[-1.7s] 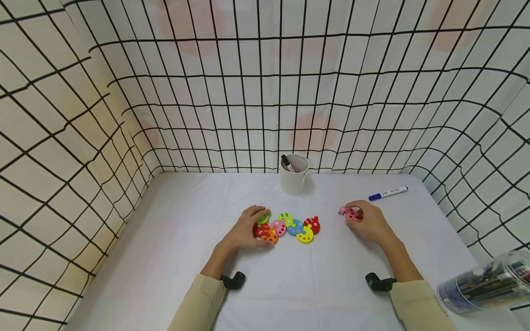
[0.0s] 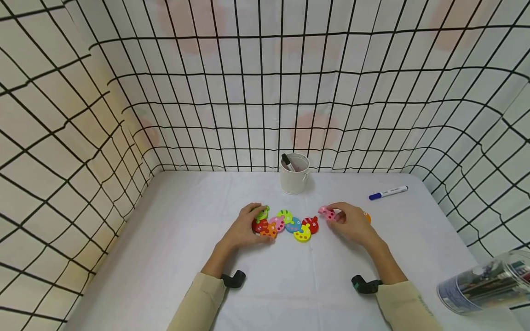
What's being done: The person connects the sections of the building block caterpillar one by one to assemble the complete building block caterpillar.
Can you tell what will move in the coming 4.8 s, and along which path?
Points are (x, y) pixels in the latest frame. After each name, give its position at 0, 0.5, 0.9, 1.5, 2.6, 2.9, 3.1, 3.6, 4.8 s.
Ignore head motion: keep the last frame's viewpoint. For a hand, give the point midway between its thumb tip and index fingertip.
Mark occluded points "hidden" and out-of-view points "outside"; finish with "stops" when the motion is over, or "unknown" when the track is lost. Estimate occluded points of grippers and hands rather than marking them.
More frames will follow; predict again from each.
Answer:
orange caterpillar tail block: (368, 218) (368, 218) (368, 218) (368, 218) (364, 218) (364, 218) (364, 219) (360, 222) (331, 221)
right hand: (331, 215) (323, 216) (322, 218) (324, 218) (360, 217) (361, 218) (361, 218) (358, 220) (330, 220)

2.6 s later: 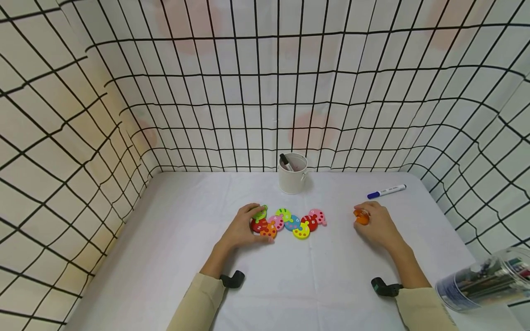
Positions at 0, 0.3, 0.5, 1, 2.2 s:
orange caterpillar tail block: (362, 217) (362, 217) (362, 218) (358, 221) (330, 220)
right hand: (358, 216) (359, 217) (360, 217) (356, 219) (329, 220)

